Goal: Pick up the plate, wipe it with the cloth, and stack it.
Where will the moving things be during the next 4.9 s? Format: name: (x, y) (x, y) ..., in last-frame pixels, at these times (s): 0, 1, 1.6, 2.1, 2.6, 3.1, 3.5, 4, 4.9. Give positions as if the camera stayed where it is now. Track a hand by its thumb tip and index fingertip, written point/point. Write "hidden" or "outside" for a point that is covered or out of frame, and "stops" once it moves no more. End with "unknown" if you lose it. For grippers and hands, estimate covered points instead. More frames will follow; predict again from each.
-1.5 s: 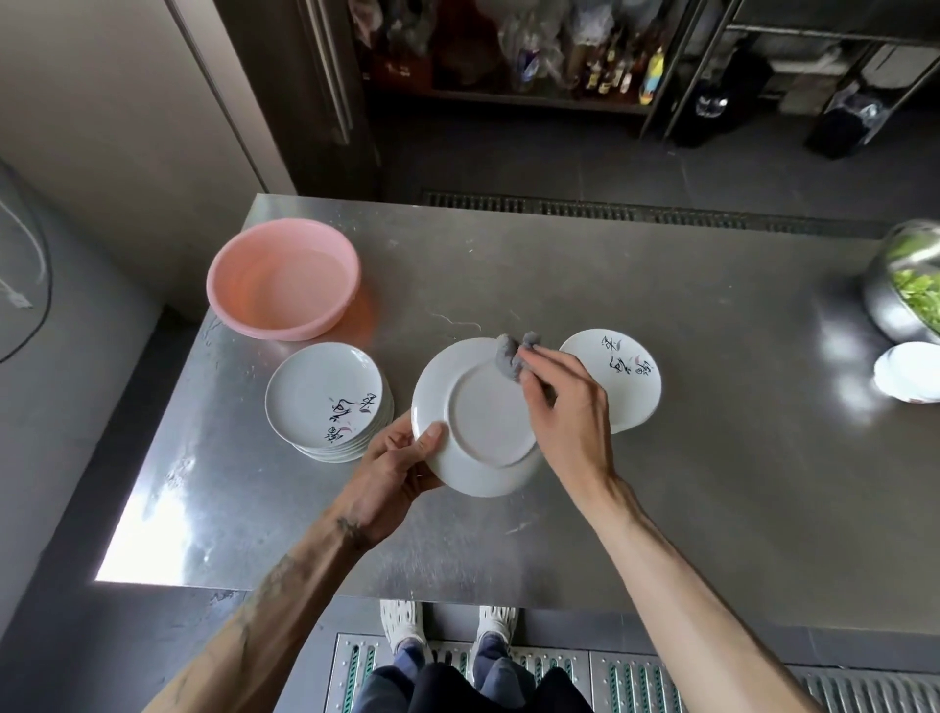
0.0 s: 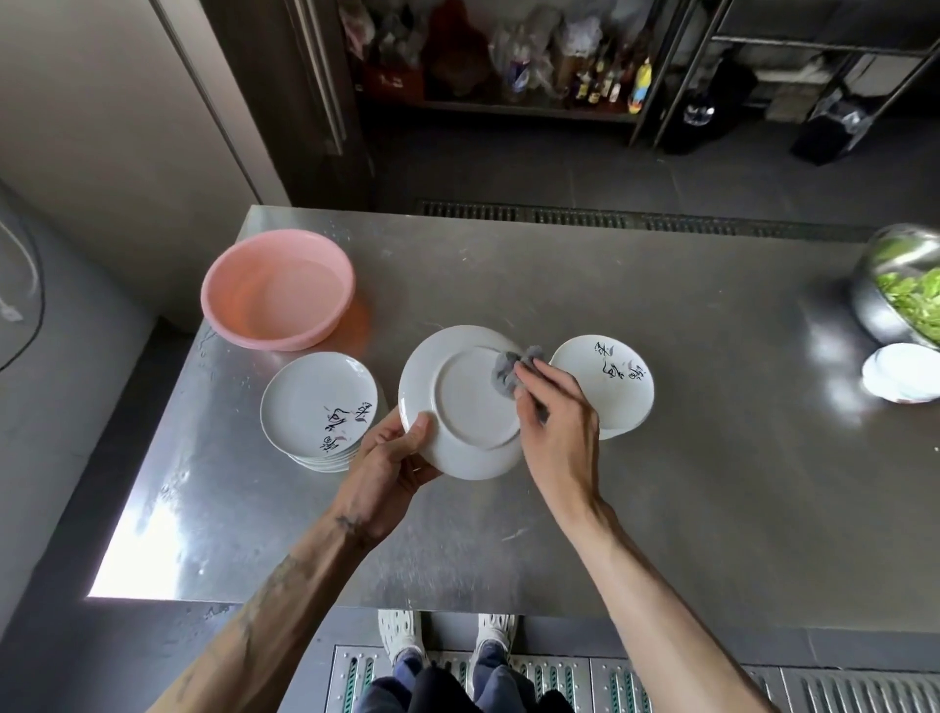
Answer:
gray cloth: (515, 370) (521, 369) (502, 351) (600, 379) (646, 372) (659, 379) (670, 382) (593, 397) (467, 415)
white plate with black calligraphy: (467, 401) (472, 409) (484, 426) (551, 405) (585, 381) (601, 383) stops
left hand: (430, 413)/(443, 393) (435, 422)/(450, 404) (451, 435)/(467, 421) (523, 421)/(525, 422) (566, 407)/(570, 378) (586, 420)/(579, 361) (584, 433)/(582, 366) (447, 409)/(444, 383) (267, 418)/(282, 406)
right hand: (527, 393)/(520, 367) (539, 380)/(525, 359) (521, 360)/(506, 348) (594, 374)/(601, 380) (638, 372)/(645, 355) (660, 391)/(659, 369) (669, 396)/(669, 371) (597, 406)/(601, 382) (472, 420)/(470, 400)

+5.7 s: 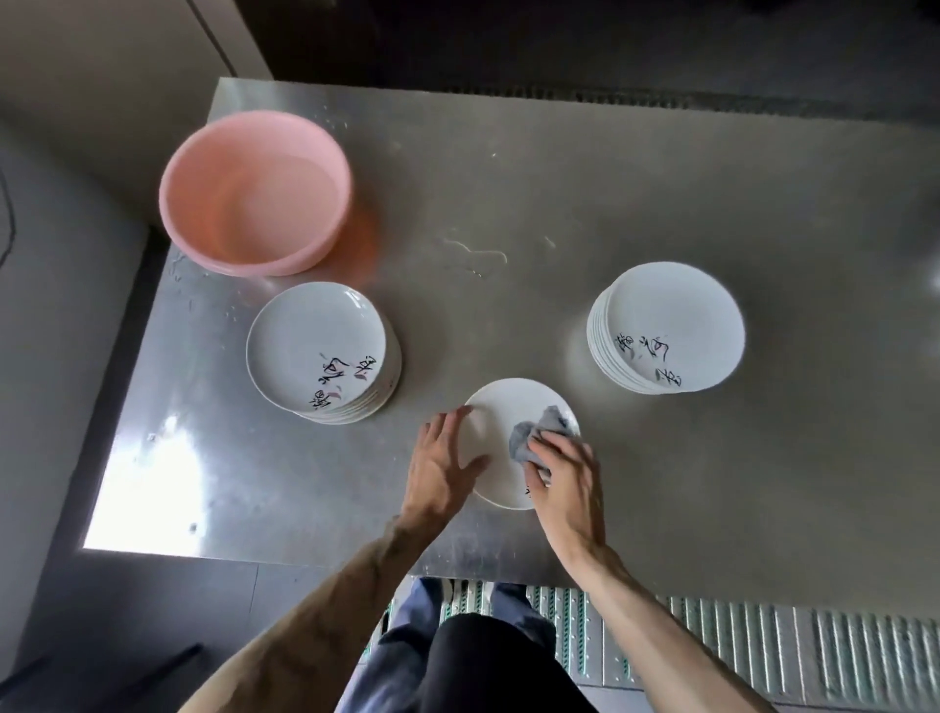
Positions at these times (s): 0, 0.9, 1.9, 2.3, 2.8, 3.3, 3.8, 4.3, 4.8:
gray cloth: (538, 437) (477, 414) (475, 429) (489, 435) (521, 399) (523, 450) (525, 398) (550, 412) (532, 467)
left hand: (487, 464)/(468, 414) (501, 487)/(455, 405) (499, 489)/(454, 406) (504, 490)/(453, 404) stops
right hand: (534, 472)/(531, 446) (476, 444)/(468, 432) (473, 457)/(465, 448) (494, 471)/(483, 459) (523, 431)/(511, 410) (529, 492)/(517, 468) (555, 432)/(528, 414) (567, 449)/(553, 431) (526, 494)/(526, 475)

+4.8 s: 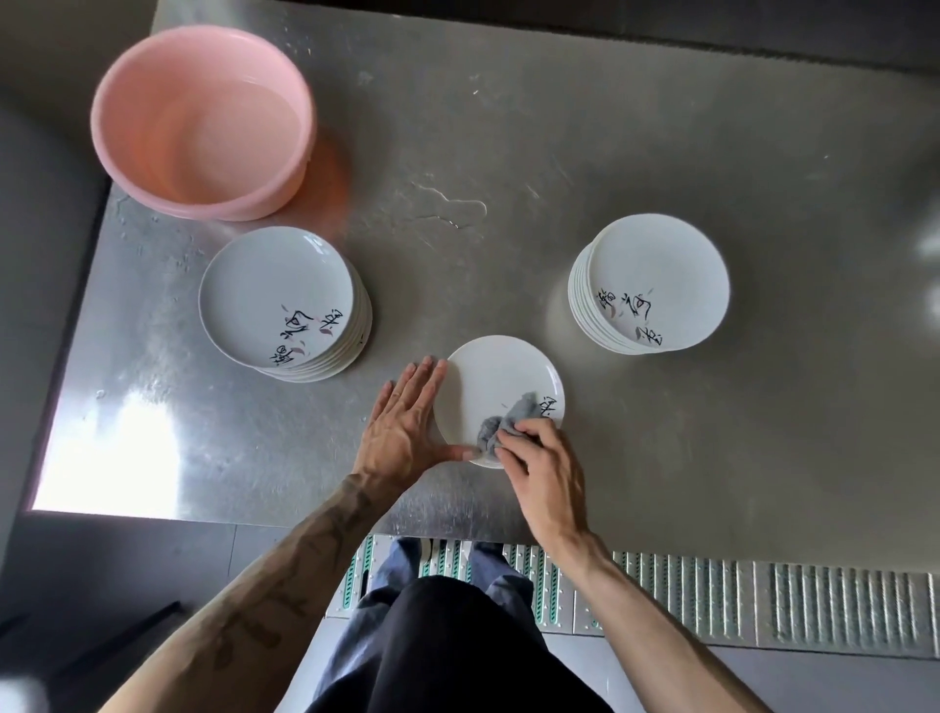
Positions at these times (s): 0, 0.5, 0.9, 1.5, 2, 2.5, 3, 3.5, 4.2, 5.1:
gray cloth: (507, 426) (528, 361) (544, 433) (562, 414) (577, 324) (469, 337) (564, 259) (501, 283) (571, 323) (454, 312)
white plate with black calligraphy: (499, 401) (496, 404) (499, 404) (507, 388) (533, 385) (547, 390) (527, 370) (510, 375) (460, 343) (473, 349)
left hand: (480, 454)/(437, 360) (476, 454)/(438, 360) (476, 458)/(437, 363) (479, 436)/(495, 398) (507, 401)/(509, 373) (501, 408)/(502, 367) (482, 388)/(488, 326) (464, 395)/(471, 332) (399, 381)/(402, 317) (414, 376)/(423, 321)
right hand: (500, 453)/(501, 435) (537, 389)/(531, 372) (535, 452)/(541, 434) (570, 427)/(572, 415) (575, 349)/(576, 330) (485, 374)/(467, 359) (587, 281)/(577, 244) (519, 319)/(501, 276) (581, 364)/(581, 322) (474, 362)/(452, 315)

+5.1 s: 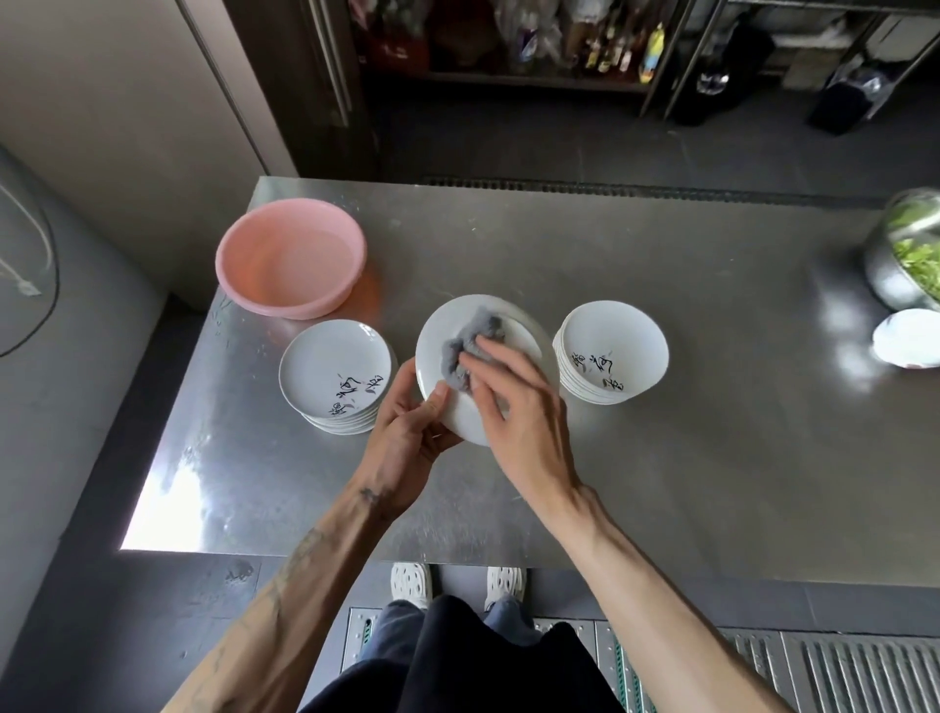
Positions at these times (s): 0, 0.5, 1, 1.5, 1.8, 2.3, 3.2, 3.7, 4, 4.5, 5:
gray cloth: (472, 345) (503, 376) (555, 355) (487, 320) (557, 343) (614, 362) (668, 342) (668, 348) (667, 349) (640, 345) (551, 364)
white plate with black calligraphy: (483, 369) (477, 361) (484, 363) (505, 402) (507, 397) (548, 379) (618, 338) stops
left hand: (449, 385)/(453, 355) (448, 383)/(450, 353) (448, 380)/(448, 348) (473, 405)/(478, 375) (474, 405)/(477, 374) (519, 387)/(529, 374) (599, 349)/(583, 316) (596, 387)/(582, 319) (591, 389)/(581, 322) (454, 371)/(447, 345) (314, 390)/(288, 369)
right hand: (485, 375)/(470, 347) (507, 409)/(500, 380) (567, 378)/(565, 351) (504, 334)/(490, 314) (575, 348)/(566, 360) (598, 338)/(595, 336) (672, 346)/(677, 324) (668, 361)/(672, 337) (661, 360)/(667, 339) (640, 357)/(641, 335) (548, 371)/(549, 353)

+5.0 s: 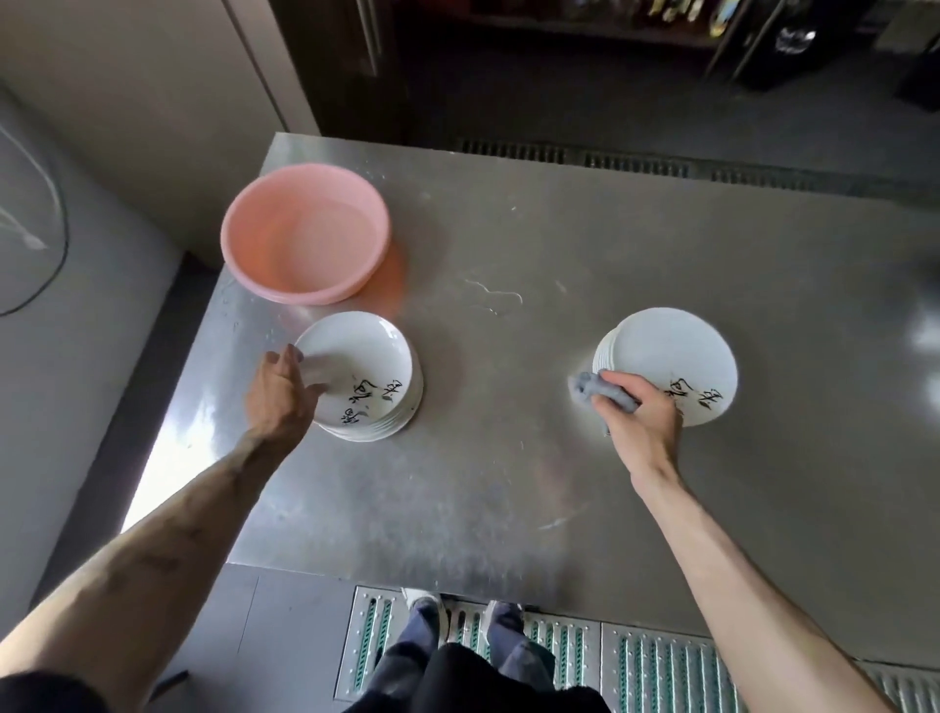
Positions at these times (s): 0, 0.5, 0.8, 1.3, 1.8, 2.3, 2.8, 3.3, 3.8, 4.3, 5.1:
gray cloth: (599, 390) (592, 405) (588, 405) (552, 457) (524, 420) (482, 448) (487, 429) (480, 455) (487, 436) (483, 448) (513, 476)
white plate with black calligraphy: (351, 369) (348, 377) (401, 399) (521, 462) stops
left hand: (324, 392)/(296, 367) (297, 403)/(296, 384) (346, 429)/(348, 402) (470, 472)/(484, 443) (506, 502)/(477, 414) (506, 504)/(471, 416) (504, 503)/(469, 414) (499, 503)/(467, 417) (505, 505)/(471, 413) (506, 502)/(469, 414) (498, 506)/(471, 413)
right hand: (595, 397)/(599, 377) (593, 413)/(594, 393) (591, 411)/(591, 391) (554, 480)/(557, 447) (520, 445)/(518, 421) (488, 474)/(477, 455) (489, 457)/(482, 435) (487, 479)/(478, 463) (498, 467)/(482, 447) (493, 474)/(477, 454) (514, 505)/(506, 488)

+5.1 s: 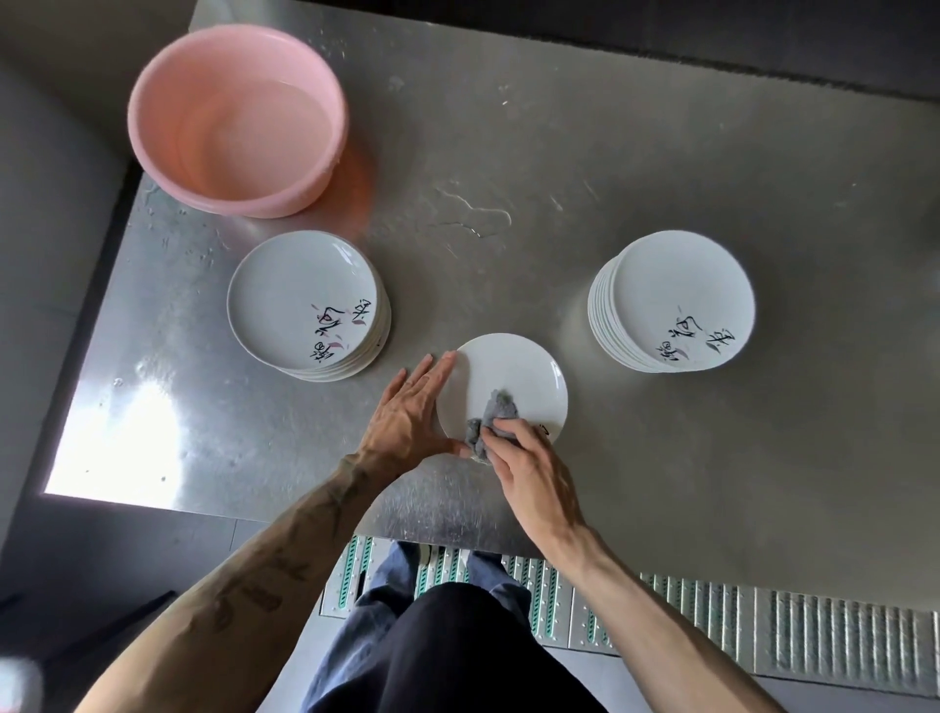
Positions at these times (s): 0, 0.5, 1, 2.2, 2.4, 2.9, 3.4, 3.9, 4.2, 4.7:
gray cloth: (492, 422) (533, 407) (500, 351) (543, 385) (513, 421) (537, 427) (563, 427) (602, 340) (502, 348) (556, 299)
white plate with black calligraphy: (502, 400) (503, 402) (502, 400) (505, 398) (507, 400) (509, 398) (521, 393) (530, 393) (536, 403) (526, 399)
left hand: (475, 454)/(447, 351) (476, 456)/(452, 351) (475, 451)/(449, 349) (474, 449)/(451, 351) (473, 446)/(453, 351) (476, 449)/(453, 353) (470, 430)/(490, 389) (496, 397)/(496, 410) (497, 403)/(509, 391) (470, 395)/(482, 370)
right hand: (492, 453)/(484, 434) (540, 449)/(529, 418) (512, 389)/(496, 357) (559, 425)/(543, 395) (521, 461)/(508, 434) (534, 461)/(530, 436) (573, 450)/(570, 425) (610, 370)/(611, 339) (526, 391)/(503, 355) (570, 313)/(564, 288)

